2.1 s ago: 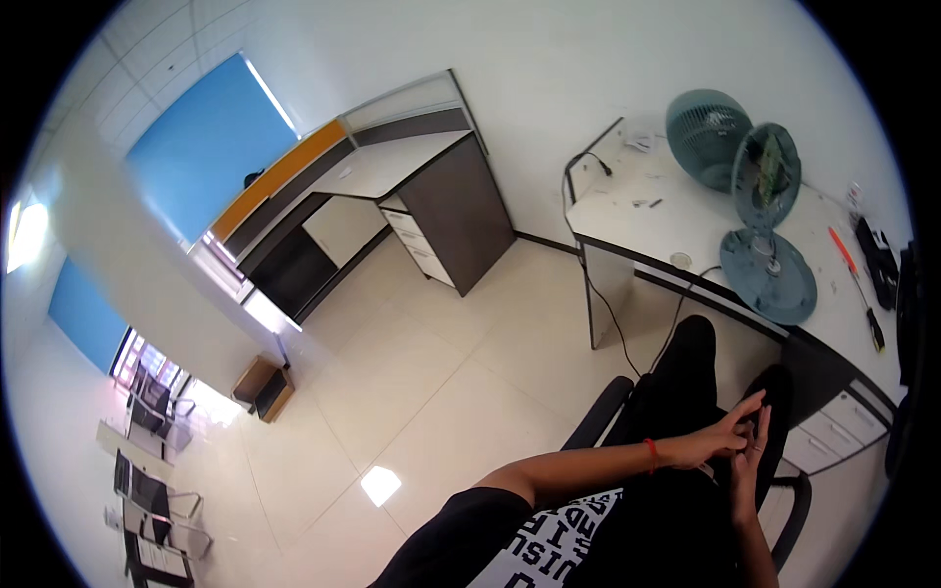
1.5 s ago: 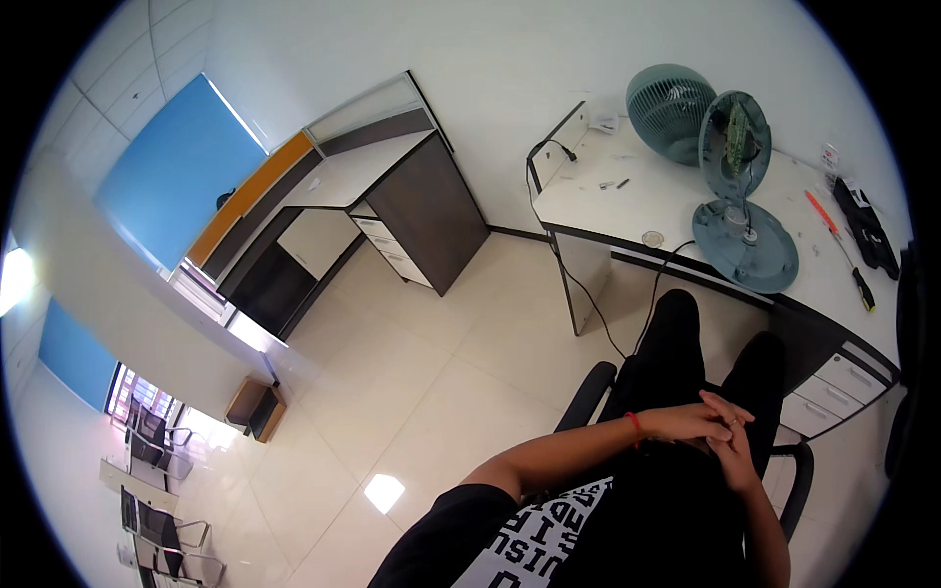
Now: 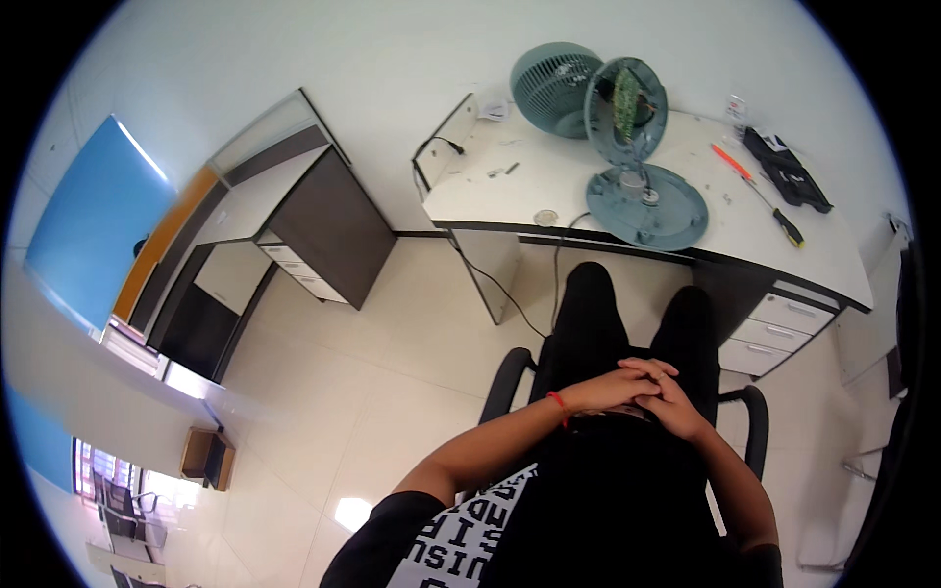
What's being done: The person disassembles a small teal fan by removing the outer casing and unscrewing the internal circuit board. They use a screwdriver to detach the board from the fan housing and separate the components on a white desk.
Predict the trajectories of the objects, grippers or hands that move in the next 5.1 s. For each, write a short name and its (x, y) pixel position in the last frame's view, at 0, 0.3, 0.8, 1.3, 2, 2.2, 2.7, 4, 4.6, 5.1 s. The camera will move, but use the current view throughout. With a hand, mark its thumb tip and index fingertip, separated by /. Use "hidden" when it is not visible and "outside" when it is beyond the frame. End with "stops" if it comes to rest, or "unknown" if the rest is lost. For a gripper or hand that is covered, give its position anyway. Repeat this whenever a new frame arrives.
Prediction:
left hand: (658, 391)/(677, 375) (659, 390)/(677, 375) (657, 389)/(676, 374) (657, 388)/(674, 374) (652, 387)/(669, 374) (651, 387)/(668, 376) (650, 387)/(668, 374) (650, 387)/(667, 376) (648, 388)/(665, 376) (642, 403)/(659, 390)
right hand: (638, 401)/(625, 363) (637, 400)/(625, 363) (635, 400)/(624, 364) (636, 401)/(622, 365) (629, 398)/(617, 363) (630, 398)/(618, 362) (629, 398)/(617, 362) (629, 398)/(615, 364) (628, 399)/(616, 363) (621, 417)/(615, 377)

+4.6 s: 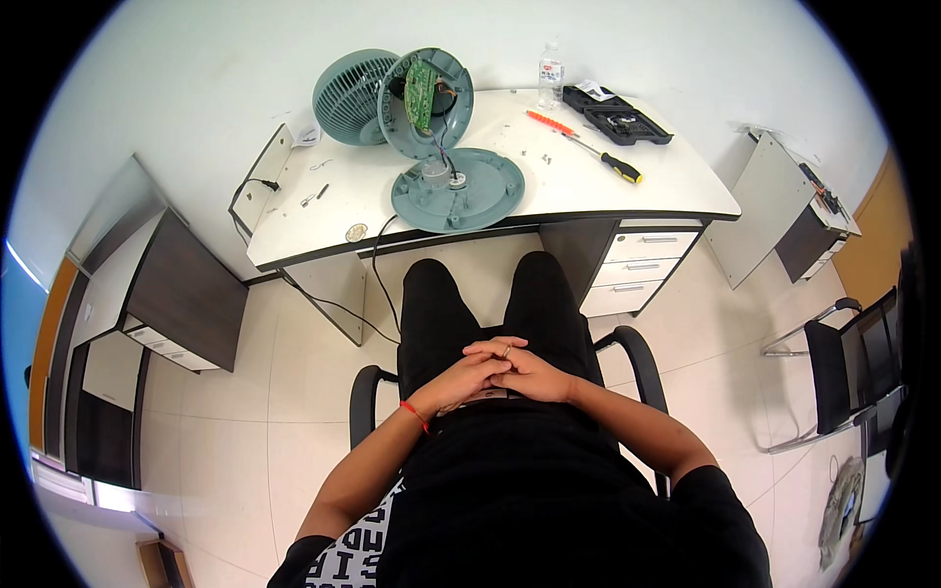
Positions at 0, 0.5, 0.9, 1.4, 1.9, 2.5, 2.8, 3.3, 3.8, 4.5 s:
left hand: (507, 364)/(523, 346) (508, 379)/(524, 361) (454, 285)/(479, 268) (398, 138)/(383, 133) (421, 139)/(413, 124) (417, 106)/(415, 110) (405, 87)/(408, 99) (382, 89)/(389, 85) (385, 89)/(382, 79) (393, 77)/(391, 67)
right hand: (492, 380)/(466, 350) (492, 399)/(472, 363) (575, 285)/(570, 257) (624, 195)/(628, 172) (621, 191)/(626, 173) (619, 190)/(630, 173) (626, 195)/(636, 180) (633, 191)/(640, 177) (639, 187)/(646, 173) (637, 186)/(640, 169)

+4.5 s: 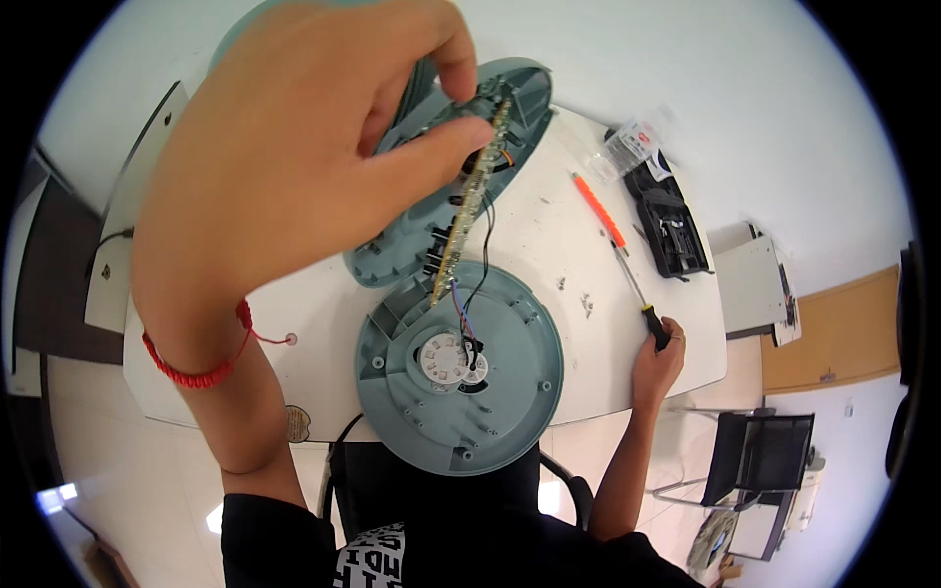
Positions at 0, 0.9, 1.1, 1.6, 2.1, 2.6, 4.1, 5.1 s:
black and yellow screwdriver: (647, 309) (558, 335) (567, 341) (591, 386) (657, 392) (665, 403) (697, 353) (649, 356)
left hand: (430, 136)/(434, 95) (401, 204)/(407, 180) (409, 203)/(422, 179) (480, 256)/(516, 233) (586, 291)/(585, 282) (459, 352)/(455, 342) (443, 340)/(445, 328) (452, 337)/(448, 322)
right hand: (657, 336)/(669, 316) (569, 388)/(583, 352) (578, 390)/(588, 358) (602, 424)/(611, 395) (647, 423)/(654, 408) (650, 430)/(657, 419) (684, 371)/(691, 360) (643, 382)/(651, 364)

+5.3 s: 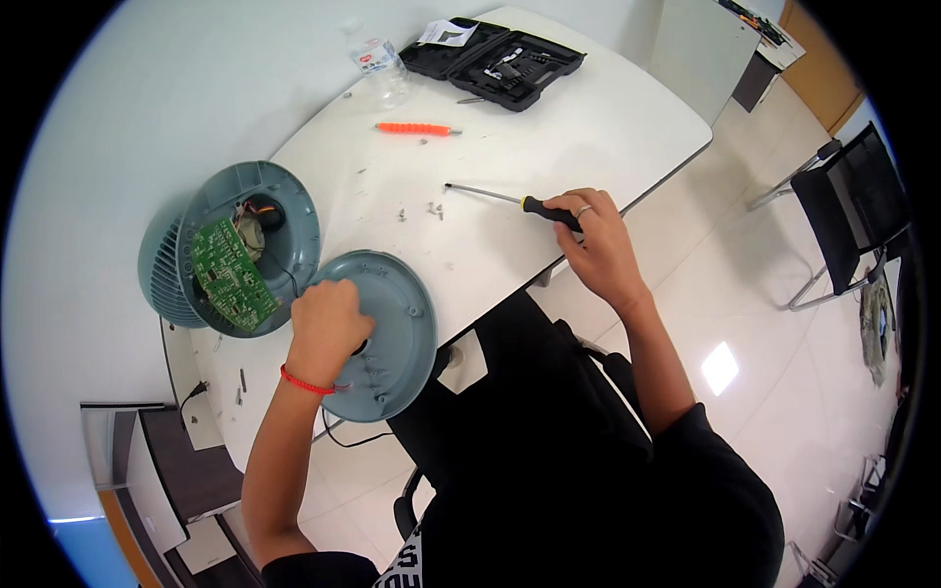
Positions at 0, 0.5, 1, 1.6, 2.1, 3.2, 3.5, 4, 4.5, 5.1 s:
black and yellow screwdriver: (525, 203) (525, 208) (530, 211) (537, 207) (294, 241) (316, 271) (351, 315) (296, 248) (356, 329) (363, 325)
left hand: (358, 318)/(342, 312) (352, 319)/(352, 315) (351, 311)/(348, 309) (373, 225)/(376, 212) (194, 259)/(181, 228) (197, 268)/(182, 234) stops
right hand: (563, 226)/(552, 205) (562, 232)/(552, 210) (568, 237)/(560, 216) (571, 240)/(569, 217) (334, 258)/(326, 233) (354, 292)/(349, 269) (390, 330)/(381, 309) (334, 273)/(333, 250) (396, 350)/(385, 325) (401, 341)/(391, 317)

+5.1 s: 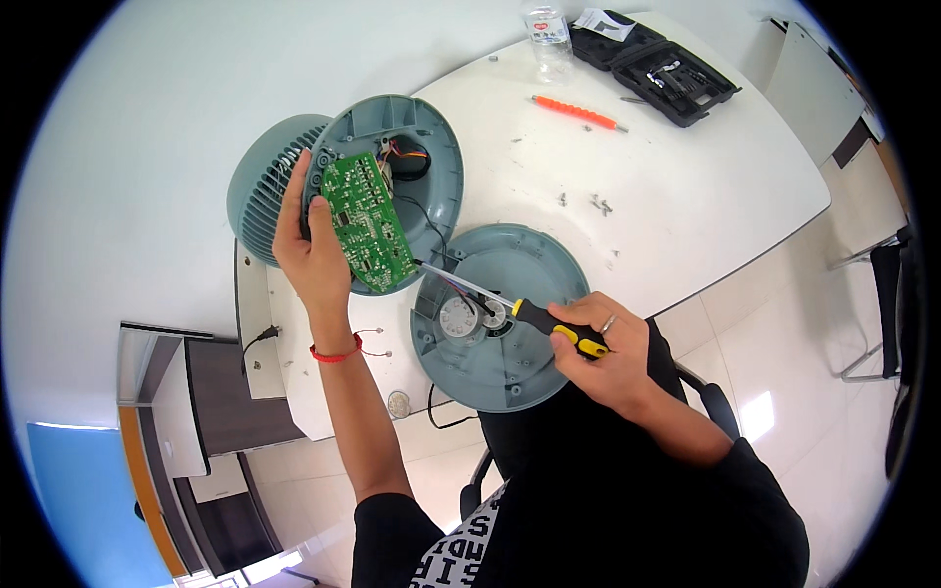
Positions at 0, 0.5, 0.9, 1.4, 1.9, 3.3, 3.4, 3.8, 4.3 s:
black and yellow screwdriver: (518, 309) (511, 297) (491, 294) (489, 309) (500, 319) (481, 282) (484, 287) (483, 264) (474, 270)
right hand: (554, 334)/(554, 307) (552, 331)/(552, 303) (540, 328)/(537, 296) (537, 337)/(532, 308) (547, 342)/(543, 310) (528, 317)/(524, 291) (529, 321)/(526, 294) (528, 300)/(527, 269) (516, 307)/(516, 277)

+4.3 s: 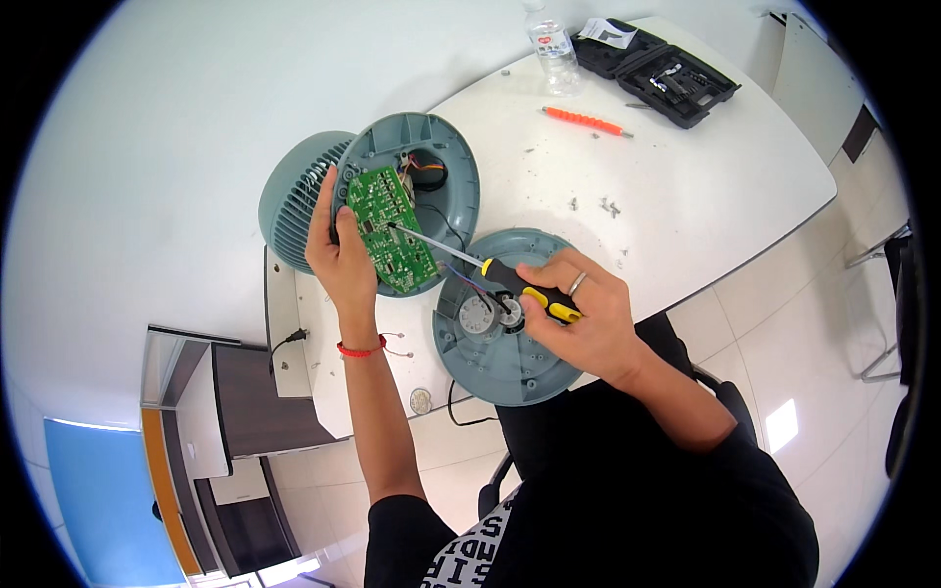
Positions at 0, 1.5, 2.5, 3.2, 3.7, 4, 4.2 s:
black and yellow screwdriver: (488, 268) (484, 268) (494, 291) (486, 268) (496, 285) (505, 295) (617, 227)
right hand: (528, 301)/(526, 273) (525, 304)/(524, 272) (533, 326)/(532, 298) (524, 305)/(525, 275) (535, 318)/(533, 293) (548, 323)/(547, 301) (642, 265)/(646, 247)

